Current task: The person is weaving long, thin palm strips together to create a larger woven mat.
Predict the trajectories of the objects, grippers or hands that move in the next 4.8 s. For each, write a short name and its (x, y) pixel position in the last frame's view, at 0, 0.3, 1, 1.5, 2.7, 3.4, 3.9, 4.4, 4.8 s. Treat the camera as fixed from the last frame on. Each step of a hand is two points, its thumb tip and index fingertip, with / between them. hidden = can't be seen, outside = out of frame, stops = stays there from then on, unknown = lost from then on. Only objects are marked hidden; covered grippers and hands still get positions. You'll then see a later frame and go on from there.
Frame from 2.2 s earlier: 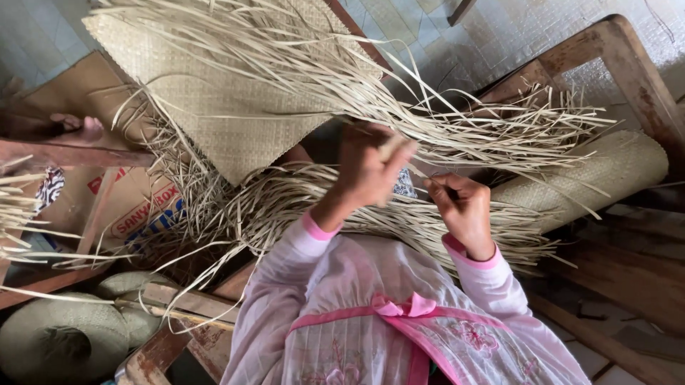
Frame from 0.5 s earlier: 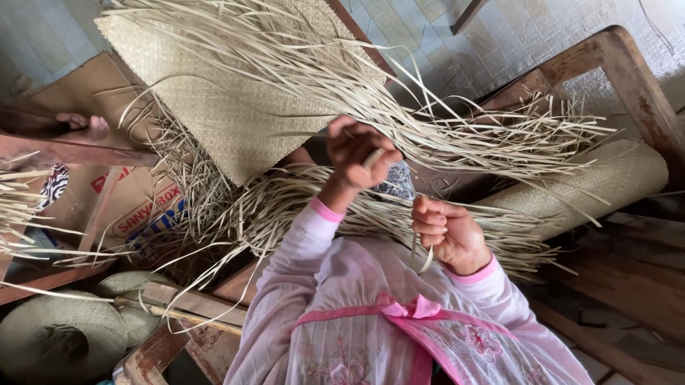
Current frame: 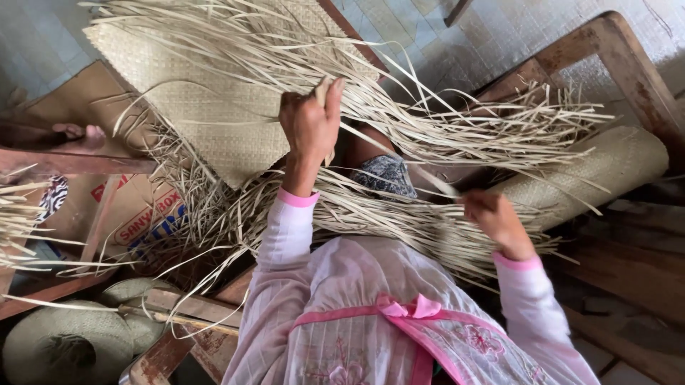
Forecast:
flat wooden scraper stick: (322, 94) (391, 130) (344, 133) (389, 160) (417, 170) (327, 131) (405, 145) (400, 141) (317, 101)
long thin palm strip: (391, 154) (314, 138) (396, 168) (443, 194) (428, 181) (443, 173) (407, 161) (413, 171) (412, 169)
left hand: (347, 85)/(333, 92) (407, 123)/(384, 147) (367, 106)/(346, 134) (416, 124)/(399, 139) (446, 147)/(419, 171) (338, 99)/(330, 131) (426, 136)/(400, 154) (417, 128)/(401, 155) (334, 89)/(322, 121)
right hand: (464, 209)/(462, 206) (396, 172)/(405, 151) (456, 212)/(451, 225) (465, 166)/(455, 159) (428, 185)/(430, 189) (569, 219)/(578, 226) (402, 176)/(402, 177) (410, 186)/(411, 190) (502, 221)/(497, 216)

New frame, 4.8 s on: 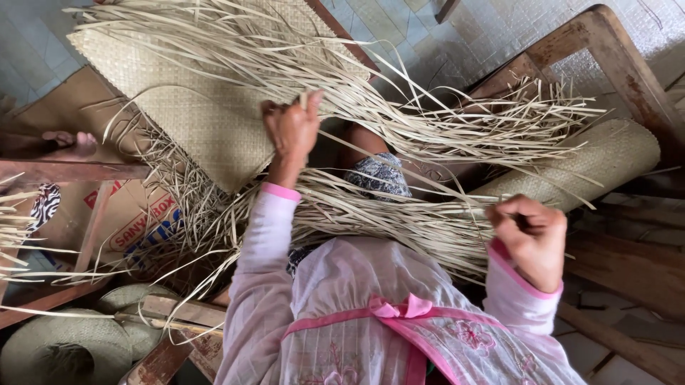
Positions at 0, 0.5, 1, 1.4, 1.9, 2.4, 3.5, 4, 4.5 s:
flat wooden scraper stick: (303, 105) (409, 167) (414, 193) (411, 181) (342, 125) (369, 139) (370, 127) (323, 112) (400, 150)
long thin palm strip: (401, 169) (414, 178) (422, 195) (424, 189) (406, 183) (426, 163) (407, 184) (414, 157) (421, 181)
left hand: (319, 92)/(310, 124) (429, 165)/(411, 164) (437, 194)/(422, 185) (434, 181)/(420, 180) (361, 116)/(347, 117) (385, 133)/(368, 146) (389, 125)/(366, 132) (348, 102)/(333, 112) (425, 144)/(411, 143)
right hand: (493, 218)/(487, 213) (416, 198)/(415, 193) (421, 193)/(422, 203) (419, 197)/(422, 214) (464, 235)/(462, 244) (453, 179)/(463, 158) (432, 210)/(430, 216) (468, 205)/(467, 213) (434, 203)/(434, 211)

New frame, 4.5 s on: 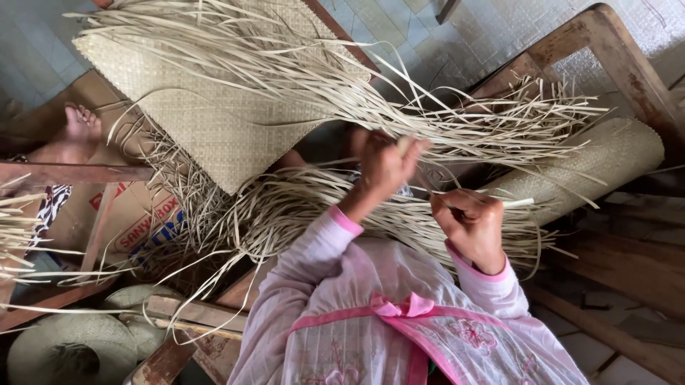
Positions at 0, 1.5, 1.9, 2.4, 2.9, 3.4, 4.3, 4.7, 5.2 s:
flat wooden scraper stick: (402, 148) (395, 132) (332, 106) (403, 139) (334, 104) (435, 168) (413, 141) (431, 163) (392, 128)
long thin palm strip: (424, 179) (416, 171) (421, 168) (404, 164) (415, 162) (441, 179) (418, 173) (434, 184) (412, 176)
left hand: (427, 142)/(414, 140) (408, 125)/(398, 148) (350, 97)/(338, 125) (423, 142)/(401, 147) (361, 109)/(350, 113) (452, 166)/(435, 166) (437, 146)/(415, 147) (451, 159)/(427, 163) (409, 127)/(392, 135)
right hand: (437, 201)/(437, 209) (430, 191)/(434, 191) (510, 207)/(512, 202) (405, 173)/(403, 177) (442, 195)/(438, 199) (427, 181)/(432, 187) (423, 182)/(421, 185) (417, 183)/(425, 197) (425, 200)/(424, 207)

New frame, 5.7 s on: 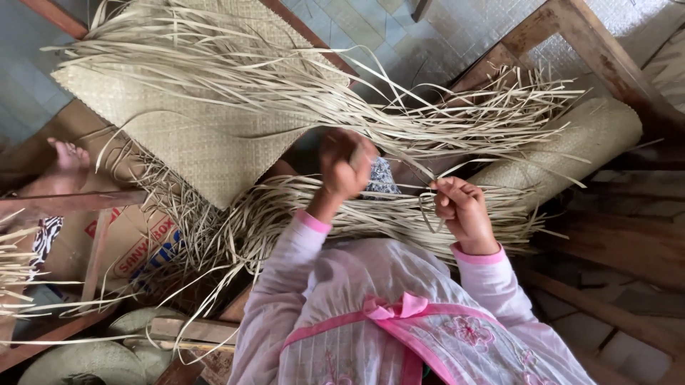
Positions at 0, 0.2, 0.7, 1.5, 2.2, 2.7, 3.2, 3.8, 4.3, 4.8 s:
flat wooden scraper stick: (356, 156) (411, 197) (413, 160) (318, 87) (375, 126) (378, 162) hidden hidden hidden (373, 141)
long thin palm strip: (410, 163) (419, 205) (421, 185) (391, 180) (402, 175) (392, 158) (371, 115) (395, 129) (416, 137) (395, 160)
left hand: (372, 147)/(367, 152) (434, 188)/(420, 182) (430, 160)/(410, 165) (329, 79)/(322, 103) (389, 120)/(381, 127) (381, 169)/(382, 166) (204, 110)/(202, 87) (213, 107)/(218, 105) (299, 125)/(289, 103) (400, 144)/(393, 152)
right hand: (442, 180)/(435, 184) (426, 181)/(419, 188) (403, 185)/(406, 195) (447, 211)/(442, 219) (416, 195)/(417, 206) (390, 176)/(389, 172) (505, 159)/(505, 149) (502, 157)/(500, 150) (464, 140)/(460, 135) (412, 172)/(403, 155)

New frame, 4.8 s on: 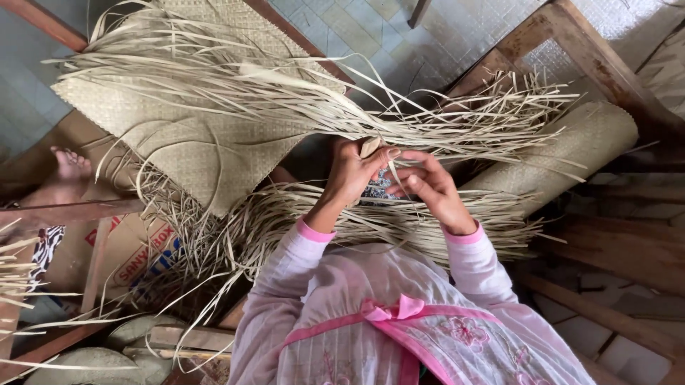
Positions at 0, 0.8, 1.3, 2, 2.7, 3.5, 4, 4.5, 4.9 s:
flat wooden scraper stick: (369, 148) (388, 163) (360, 136) (266, 90) (364, 178) (346, 124) (272, 84) (187, 161) (206, 174)
long thin palm strip: (392, 166) (315, 136) (377, 167) (343, 149) (380, 173) (370, 176) (362, 186) (407, 199) (406, 199)
left hand: (396, 150)/(390, 158) (401, 159)/(392, 159) (379, 133)/(371, 134) (271, 82)/(271, 101) (396, 133)/(374, 160) (364, 117)/(356, 124) (272, 73)/(268, 98) (194, 153)/(193, 154) (211, 178)/(209, 184)
right hand: (409, 178)/(399, 161) (389, 170)/(393, 177) (384, 184)/(385, 191) (410, 207)/(409, 205) (385, 171)/(381, 171) (390, 193)/(386, 201) (444, 216)/(431, 212) (558, 161)/(550, 157) (577, 164)/(570, 158)

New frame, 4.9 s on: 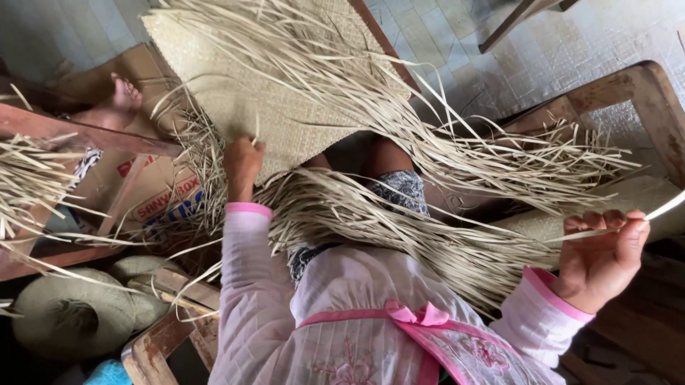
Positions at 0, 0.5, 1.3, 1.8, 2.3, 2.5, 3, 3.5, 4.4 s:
flat wooden scraper stick: (255, 139) (31, 24) (266, 165) (140, 135) (172, 41) (155, 53) (117, 83) (82, 111) (165, 96)
long thin palm strip: (449, 215) (459, 94) (497, 125) (419, 156) (422, 114) (436, 148) (429, 215) (335, 163) (442, 127)
left hand: (259, 144)/(255, 149) outside (277, 171)/(267, 177) (140, 118)/(144, 104) (177, 35)/(183, 25) (318, 164)/(313, 106) (314, 206)/(319, 217) (100, 60)/(93, 47) (206, 15)/(216, 26)
right hand: (644, 227)/(637, 219) outside/(681, 247) (678, 290)/outside (663, 273)/(673, 257) (546, 211)/(550, 201) (559, 226)/(567, 218) (571, 249)/(583, 244) (420, 216)/(418, 206) (617, 218)/(608, 218)

